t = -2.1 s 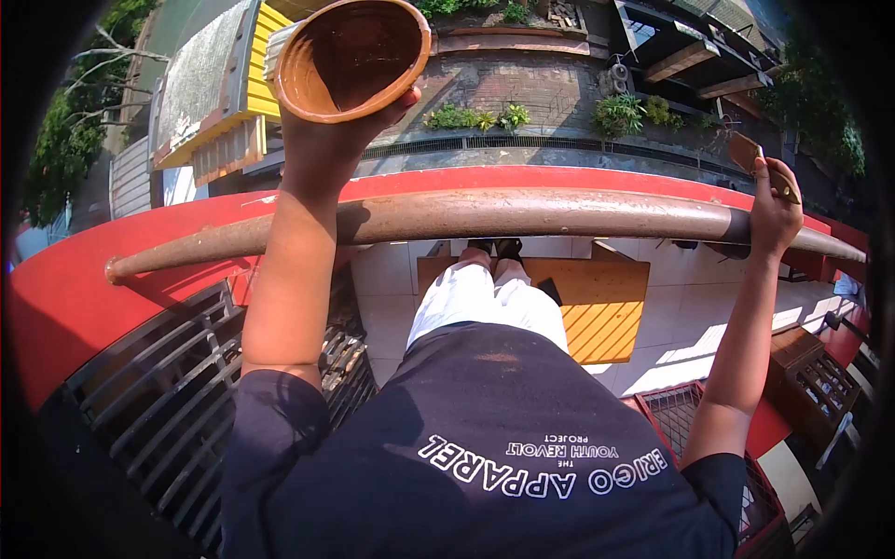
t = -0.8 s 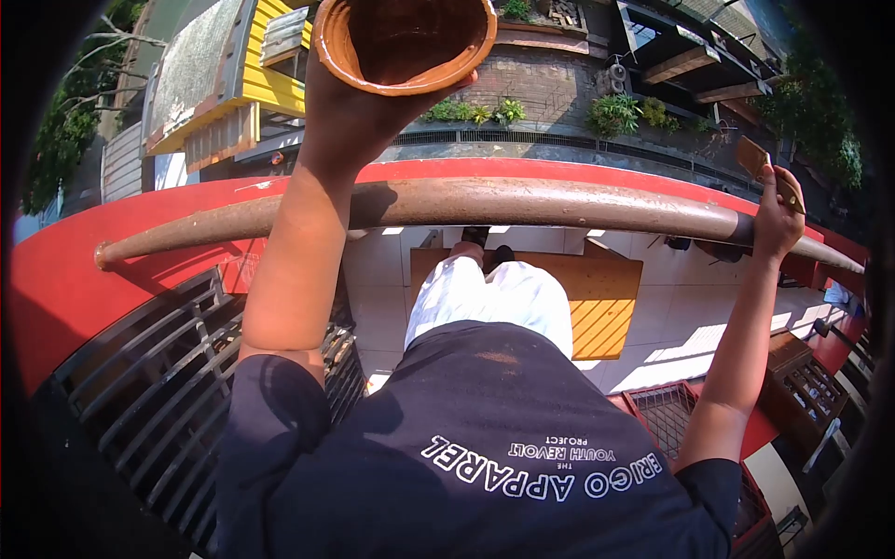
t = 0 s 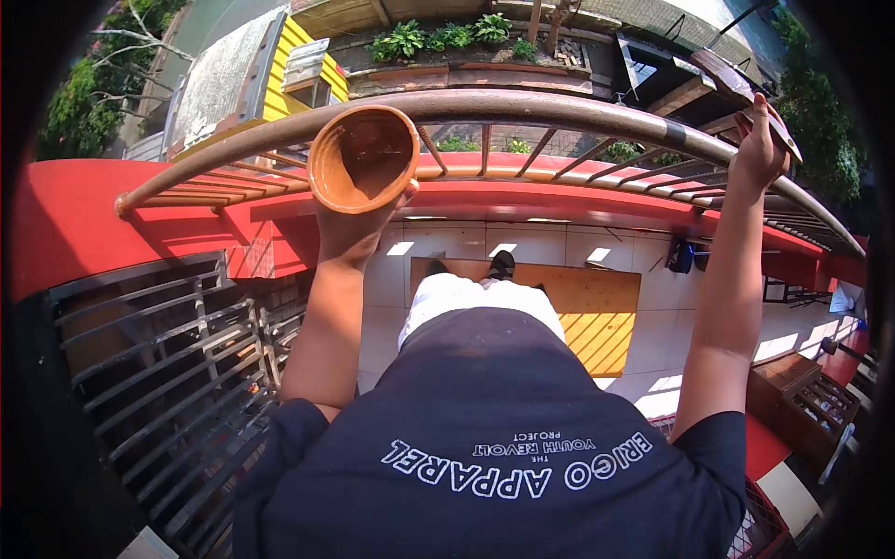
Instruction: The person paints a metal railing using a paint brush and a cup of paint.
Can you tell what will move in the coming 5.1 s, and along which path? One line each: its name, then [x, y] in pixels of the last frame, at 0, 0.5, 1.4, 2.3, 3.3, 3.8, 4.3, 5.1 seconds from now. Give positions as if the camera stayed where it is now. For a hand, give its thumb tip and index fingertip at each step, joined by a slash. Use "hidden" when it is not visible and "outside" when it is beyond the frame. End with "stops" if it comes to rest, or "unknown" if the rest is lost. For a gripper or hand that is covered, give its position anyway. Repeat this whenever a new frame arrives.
brown paint cup: [364, 158] [393, 246] [387, 264] [339, 236] outside [561, 7] stops
wooden-handled paint brush: [748, 98] [393, 254] [356, 279] [485, 232] [588, 197] [581, 187] [584, 188] [559, 187]
left hand: [416, 186]/[373, 130] [446, 275]/[374, 202] [416, 284]/[356, 237] [373, 266]/[312, 210] outside outside [587, 6]/outside [585, 4]/outside
right hand: [760, 99]/[757, 98] [399, 278]/[415, 213] [346, 289]/[356, 265] [525, 227]/[531, 210] [584, 218]/[600, 217] [572, 205]/[587, 208] [576, 204]/[589, 202] [551, 215]/[565, 213]

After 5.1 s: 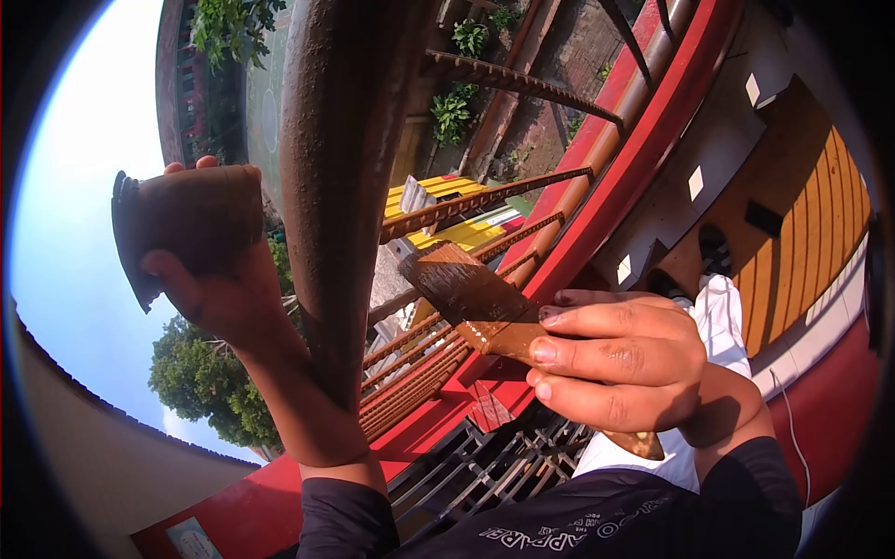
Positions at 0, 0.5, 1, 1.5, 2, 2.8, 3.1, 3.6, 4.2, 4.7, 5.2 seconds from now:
brown paint cup: [189, 224] [193, 221] [190, 223] [183, 231] [181, 231] [158, 235] [158, 231] [148, 237] [148, 234] [141, 238] [137, 238]
wooden-handled paint brush: [510, 330] [480, 336] [559, 288] [572, 262] [597, 234] [589, 235] [595, 249] [604, 233] [595, 238] [610, 240] [607, 226]
left hand: [137, 270]/[159, 182] [137, 267]/[164, 173] [138, 270]/[168, 170] [138, 288]/[173, 176] [141, 273]/[177, 175] [141, 275]/[168, 180] [143, 270]/[165, 179] [139, 277]/[166, 185] [144, 292]/[166, 203] [139, 288]/[155, 204] [137, 281]/[155, 197]
right hand: [548, 387]/[547, 390] [520, 405]/[517, 412] [574, 334]/[572, 336] [598, 298]/[603, 297] [614, 260]/[613, 257] [593, 269]/[601, 266] [601, 279]/[610, 284] [607, 253]/[614, 253] [604, 261]/[611, 264] [616, 265]/[624, 262] [620, 248]/[626, 244]

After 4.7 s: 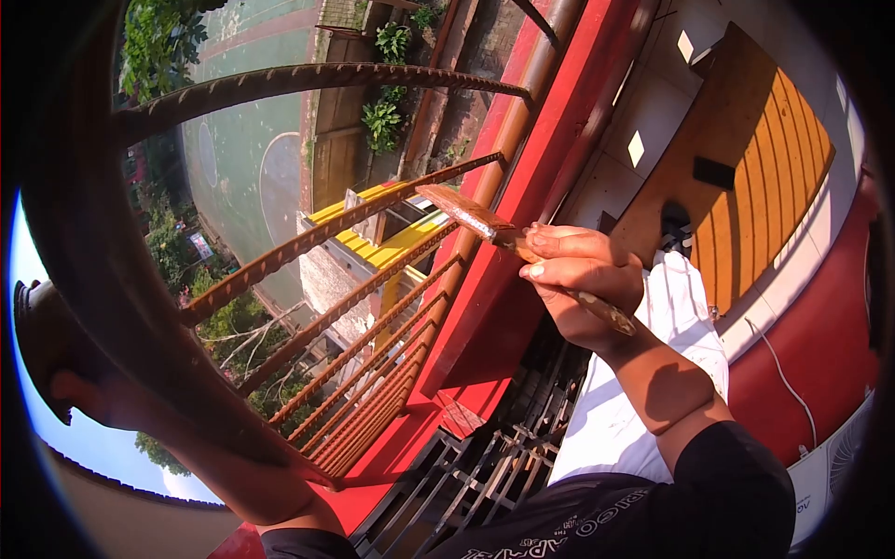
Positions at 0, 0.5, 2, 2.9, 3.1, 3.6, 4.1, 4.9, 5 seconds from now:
brown paint cup: [50, 340] [48, 340] [172, 456] [406, 462] [419, 447] [439, 433] [469, 416] [498, 399] [501, 396]
wooden-handled paint brush: [513, 240] [512, 222] [538, 300] [465, 320] [473, 279] [458, 289] [474, 298] [494, 211] [506, 244]
left hand: [60, 386]/[54, 304] [57, 380]/[53, 297] [156, 499]/[114, 437] [436, 477]/[389, 437] [452, 460]/[403, 422] [458, 441]/[427, 408] [489, 422]/[454, 392] [521, 420]/[484, 373] [526, 416]/[486, 372]
right hand: [528, 269]/[534, 267] [535, 244]/[538, 240] [562, 307]/[551, 324] [492, 328]/[497, 356] [499, 284]/[487, 306] [483, 296]/[474, 317] [496, 300]/[485, 323] [514, 214]/[513, 229] [521, 248]/[522, 265]

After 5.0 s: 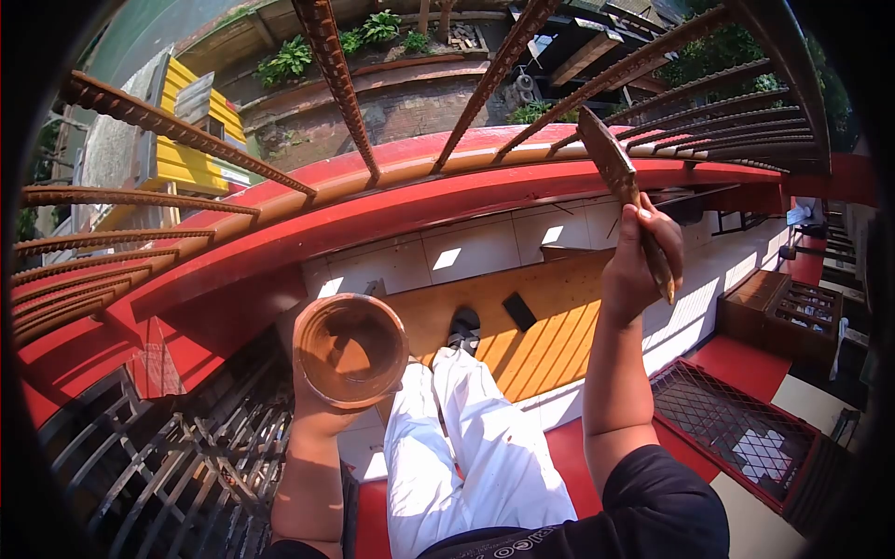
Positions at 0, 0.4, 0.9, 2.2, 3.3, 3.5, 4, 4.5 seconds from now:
brown paint cup: [351, 351] [364, 347] [356, 344] [362, 352] [401, 348] [439, 316] [477, 321] [468, 315]
wooden-handled paint brush: [629, 196] [588, 167] [542, 201] [575, 197] [655, 215] [615, 297] [520, 330] [544, 327]
left hand: [392, 389]/[334, 310] [407, 386]/[350, 309] [398, 384]/[342, 311] [400, 390]/[350, 320] [438, 373]/[383, 309] [467, 333]/[411, 276] [491, 325]/[455, 289] [482, 318]/[452, 283]
right hand: [621, 206]/[633, 213] [583, 177]/[593, 180] [540, 211]/[540, 211] [570, 209]/[574, 211] [648, 230]/[659, 240] [634, 313]/[657, 315] [509, 337]/[527, 327] [539, 329]/[557, 325]

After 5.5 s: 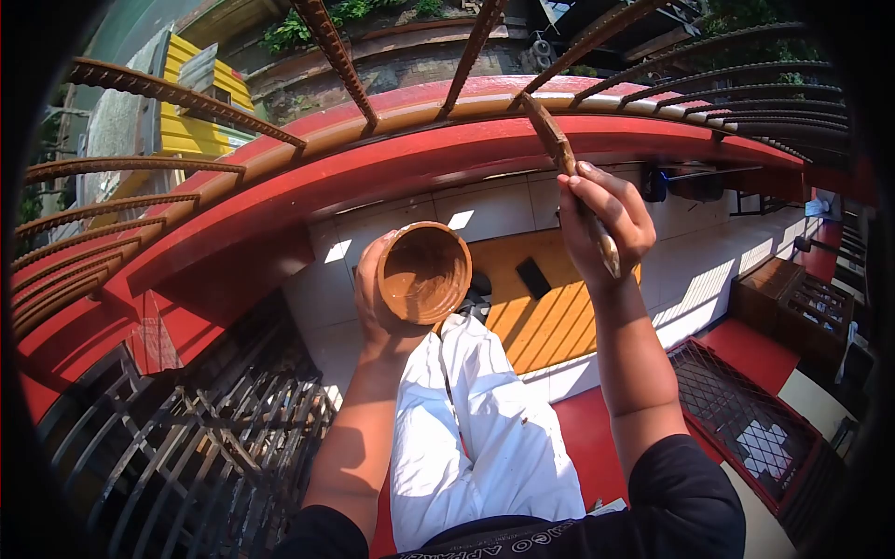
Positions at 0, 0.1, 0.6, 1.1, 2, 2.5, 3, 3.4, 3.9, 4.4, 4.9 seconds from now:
brown paint cup: [422, 274] [420, 281] [408, 298] [423, 308] [421, 309] [434, 316] [425, 323] [406, 332] [401, 333] [429, 333] [447, 339]
wooden-handled paint brush: [569, 170] [556, 145] [542, 164] [540, 152] [568, 147] [592, 135] [545, 164] [539, 148] [535, 144] [594, 136] [587, 162]
left hand: [453, 291]/[388, 240] [450, 298]/[386, 247] [438, 316]/[377, 267] [447, 320]/[401, 277] [442, 322]/[399, 279] [452, 327]/[411, 282] [446, 330]/[402, 293] [427, 338]/[382, 304] [424, 339]/[380, 305] [442, 340]/[407, 303] [456, 344]/[436, 305]
right hand: [569, 180]/[576, 177] [556, 158]/[553, 150] [541, 175]/[536, 172] [539, 165]/[535, 159] [568, 168]/[563, 162] [606, 137]/[613, 140] [547, 165]/[553, 168] [535, 153]/[535, 148] [545, 163]/[534, 156] [605, 139]/[613, 142] [603, 167]/[611, 172]

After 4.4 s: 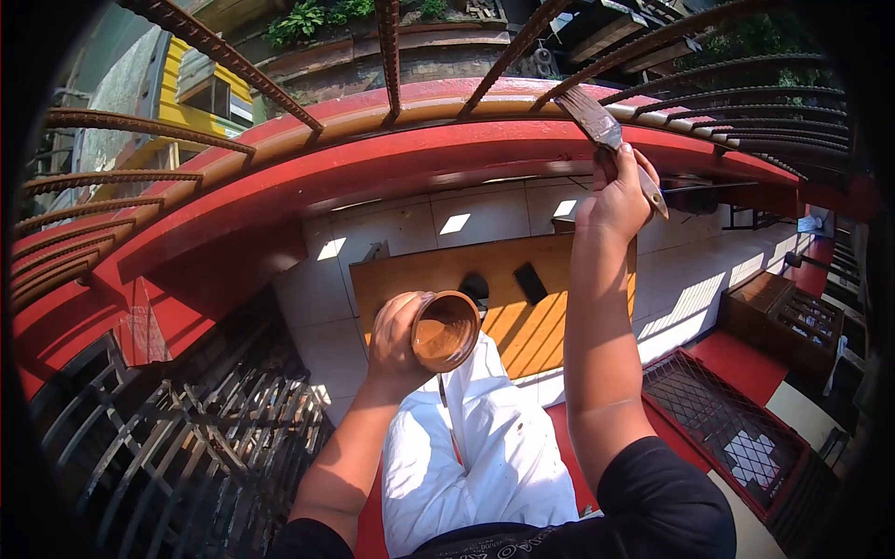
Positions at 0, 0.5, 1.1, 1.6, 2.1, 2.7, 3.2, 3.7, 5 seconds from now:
brown paint cup: [445, 331] [462, 338] [478, 347] [562, 393] [620, 446] outside hidden hidden hidden
wooden-handled paint brush: [615, 143] [606, 168] [618, 147] [643, 166] [614, 142] [715, 270] [779, 286] [650, 155] [634, 131]
left hand: [455, 339]/[425, 299] [469, 344]/[454, 302] [480, 360]/[479, 311] [580, 414]/[565, 328] [623, 441]/[625, 366] outside unknown
right hand: [627, 147]/[632, 150] [622, 174]/[628, 179] [629, 147]/[628, 152] [647, 165]/[648, 169] [618, 139]/[618, 145] [722, 271]/[720, 269] [787, 290]/[782, 287] [654, 152]/[654, 152] [634, 130]/[637, 130]

